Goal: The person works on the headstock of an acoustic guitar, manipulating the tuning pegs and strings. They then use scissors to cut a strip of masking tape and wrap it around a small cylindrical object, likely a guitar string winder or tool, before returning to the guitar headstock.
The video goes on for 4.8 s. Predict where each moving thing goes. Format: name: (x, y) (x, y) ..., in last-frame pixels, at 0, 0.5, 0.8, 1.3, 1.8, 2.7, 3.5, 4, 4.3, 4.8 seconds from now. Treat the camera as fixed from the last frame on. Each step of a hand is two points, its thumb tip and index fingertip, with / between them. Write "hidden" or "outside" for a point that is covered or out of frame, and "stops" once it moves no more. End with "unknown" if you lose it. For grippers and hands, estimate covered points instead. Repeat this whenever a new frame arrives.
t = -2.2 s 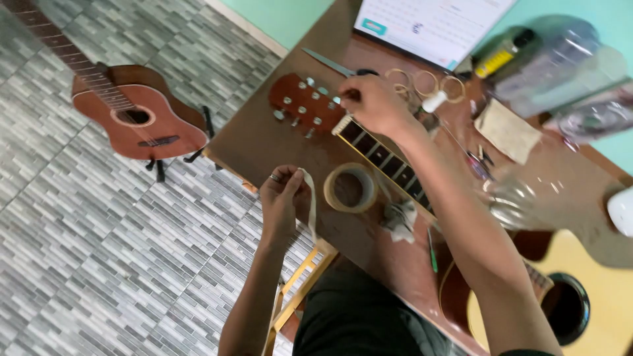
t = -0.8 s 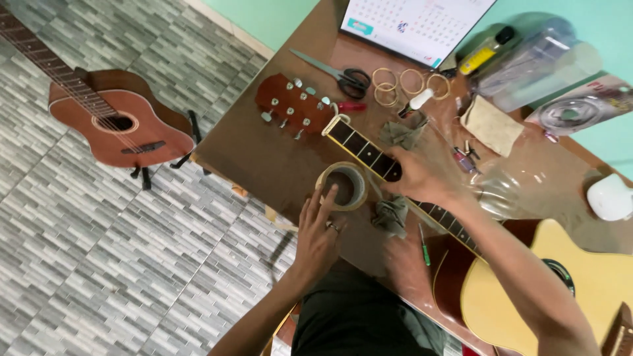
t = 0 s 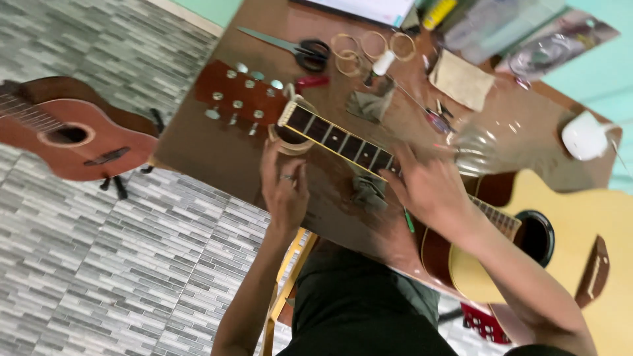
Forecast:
strip of masking tape: hidden (249, 201) (194, 176) stops
small green screwdriver: (408, 219) (356, 172) (321, 141) (257, 83) (255, 78) hidden hidden hidden hidden (256, 78)
left hand: (303, 159)/(301, 159) (239, 153)/(239, 152) (234, 93)/(232, 88) (235, 90)/(235, 88) (240, 92)/(237, 90) (241, 92)/(238, 92) (239, 95)/(237, 93) (238, 92)/(236, 92) (243, 93)/(242, 92) (233, 87)/(236, 84)
right hand: (385, 175)/(392, 151) (384, 225)/(395, 210) (283, 75)/(278, 74) (272, 78)/(261, 78) (254, 79)/(253, 71) (262, 76)/(265, 77) (262, 79)/(264, 79) (259, 79)/(256, 79) (258, 80)/(254, 78) (250, 84)/(247, 74)

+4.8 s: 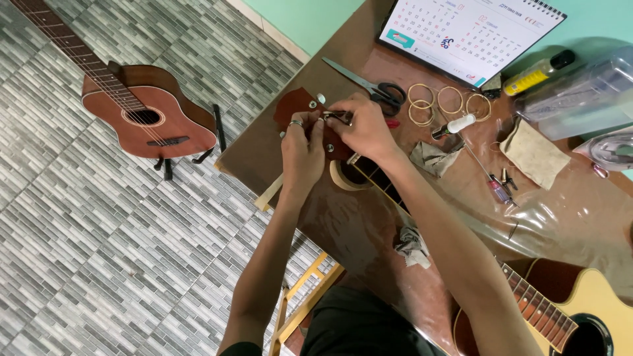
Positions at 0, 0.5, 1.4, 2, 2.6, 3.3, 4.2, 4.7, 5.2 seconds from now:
strip of masking tape: (268, 193) (268, 193) hidden hidden hidden (260, 180) (260, 173) (263, 169) (333, 147)
left hand: (318, 122)/(320, 119) (318, 126)/(320, 125) (322, 106)/(323, 105) (307, 114)/(310, 113) (322, 124)/(320, 115) (321, 118)/(317, 110) (325, 127)/(322, 115) (325, 120)/(317, 114) (354, 159)/(361, 140)
right hand: (329, 118)/(328, 109) (341, 114)/(338, 114) (337, 121)/(331, 119) (326, 119)/(323, 113) (343, 113)/(348, 115) (344, 114)/(337, 114) (348, 126)/(352, 126) (344, 115)/(336, 115) (397, 149)/(392, 143)

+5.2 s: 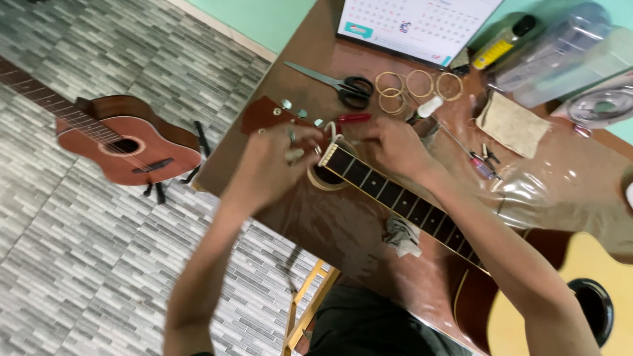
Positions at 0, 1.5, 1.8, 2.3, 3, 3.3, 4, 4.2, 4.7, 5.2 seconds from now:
strip of masking tape: (294, 155) (401, 252) (428, 295) (416, 307) (445, 321) (451, 320) (444, 332) (441, 324) (407, 343) (411, 336)
small metal tuner bushing: hidden (430, 261) (462, 303) (445, 304) (458, 329) (459, 324) (450, 320) (446, 321) (446, 334) (452, 334)
left hand: (318, 163)/(322, 143) (405, 259)/(418, 230) (431, 314)/(430, 267) (415, 319)/(418, 303) (450, 335)/(445, 312) (455, 336)/(453, 314) (440, 335)/(449, 319) (445, 338)/(446, 319) (441, 341)/(447, 335) (449, 345)/(455, 335)
right hand: (368, 143)/(363, 138) (429, 266)/(427, 256) (453, 310)/(467, 301) (437, 314)/(449, 300) (453, 341)/(464, 331) (452, 332)/(465, 325) (442, 323)/(457, 319) (441, 331)/(452, 324) (441, 343)/(450, 331) (447, 344)/(457, 332)

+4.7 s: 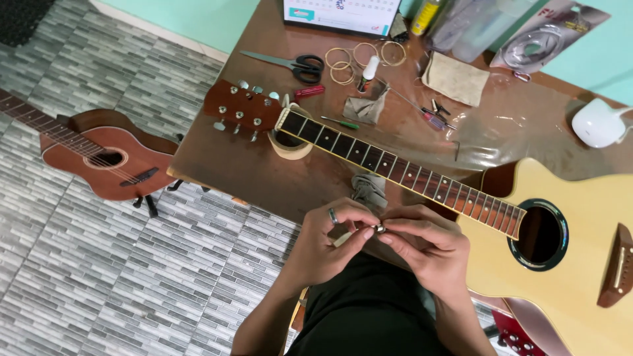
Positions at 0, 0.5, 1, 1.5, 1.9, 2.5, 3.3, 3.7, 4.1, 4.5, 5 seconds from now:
strip of masking tape: (344, 237) (347, 231) (346, 237) (335, 235) (360, 210) (338, 209) (243, 228) (335, 169) (375, 220) (432, 225) (377, 224)
black-handled scissors: (291, 64) (291, 64) (291, 64) (291, 64) (291, 64) (291, 64) (287, 65) (383, 11) (561, 212) outside (575, 133)
small metal tuner bushing: (380, 228) (384, 228) (387, 227) (381, 215) (390, 211) stops
left hand: (373, 229)/(377, 224) (380, 233)/(384, 223) (379, 225)/(381, 215) (350, 206)/(348, 200) (366, 214)/(363, 208) (338, 205)/(339, 202) (286, 204)/(292, 200) (338, 168)/(347, 164) (475, 131)/(477, 129) (529, 144)/(525, 126) (426, 179)/(420, 171)
right hand: (380, 240)/(385, 227) (385, 240)/(390, 225) (383, 231)/(389, 221) (378, 222)/(388, 209) (386, 215)/(392, 208) (387, 216)/(393, 217) (310, 84)/(317, 77) (360, 81)/(365, 68) (464, 239)/(479, 211) (544, 165)/(621, 105) (432, 175)/(460, 159)

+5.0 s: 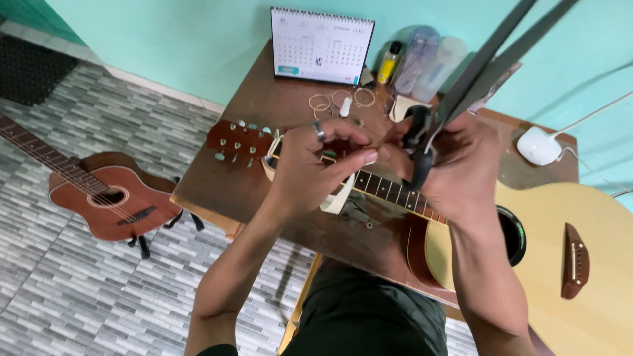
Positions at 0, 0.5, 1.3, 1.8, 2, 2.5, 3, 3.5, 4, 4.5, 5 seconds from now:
strip of masking tape: (346, 188) (331, 200) (350, 236) (332, 208) (342, 222) (346, 233) (336, 229) (328, 230) (319, 216) (302, 210) (318, 234)
black-handled scissors: (450, 109) (400, 154) (407, 266) (393, 266) (416, 229) (389, 238) (392, 266) (380, 268) (383, 273) (389, 271) (366, 230)
left hand: (376, 153)/(371, 148) (298, 210)/(320, 237) (357, 230)/(356, 209) (348, 228)/(340, 189) (355, 237)/(346, 196) (358, 242)/(346, 205) (327, 200)/(330, 192) (321, 198)/(322, 188) (306, 189)/(297, 172) (296, 201)/(285, 188) (322, 228)/(309, 226)
right hand: (378, 148)/(395, 136) (346, 179)/(365, 168) (388, 296)/(396, 278) (373, 303)/(379, 269) (373, 259)/(393, 241) (354, 265)/(370, 247) (365, 296)/(377, 278) (362, 302)/(370, 283) (367, 297)/(374, 278) (372, 294)/(381, 279) (357, 277)/(354, 242)

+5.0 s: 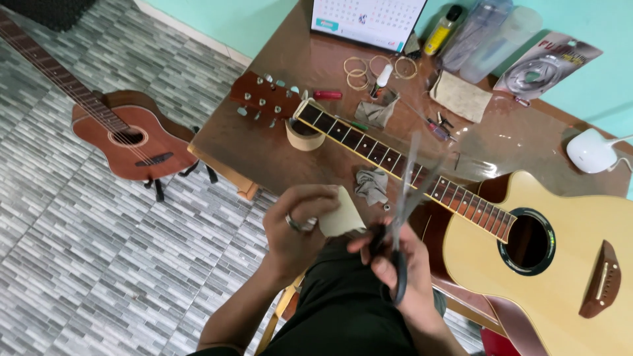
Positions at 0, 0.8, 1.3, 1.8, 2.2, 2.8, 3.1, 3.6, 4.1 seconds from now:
strip of masking tape: (339, 213) (339, 205) (335, 199) (337, 200) (335, 201) (336, 201) (336, 200) (341, 202) (342, 204)
black-handled scissors: (400, 220) (385, 226) (378, 275) (375, 267) (375, 265) (373, 266) (376, 267) stops
left hand: (344, 207)/(332, 203) (351, 238)/(343, 235) (356, 224)/(350, 227) (358, 226)/(352, 230) (357, 227)/(352, 232) (354, 235)/(352, 227) (357, 232)/(353, 222) (362, 236)/(348, 221) (361, 240)/(347, 224)
right hand: (375, 264)/(376, 226) (352, 244)/(369, 225) (367, 295)/(365, 271) (364, 290)/(365, 265) (366, 289)/(366, 267) (366, 291)/(366, 271) (369, 291)/(368, 272) (367, 293)/(369, 271) (368, 291)/(372, 268)

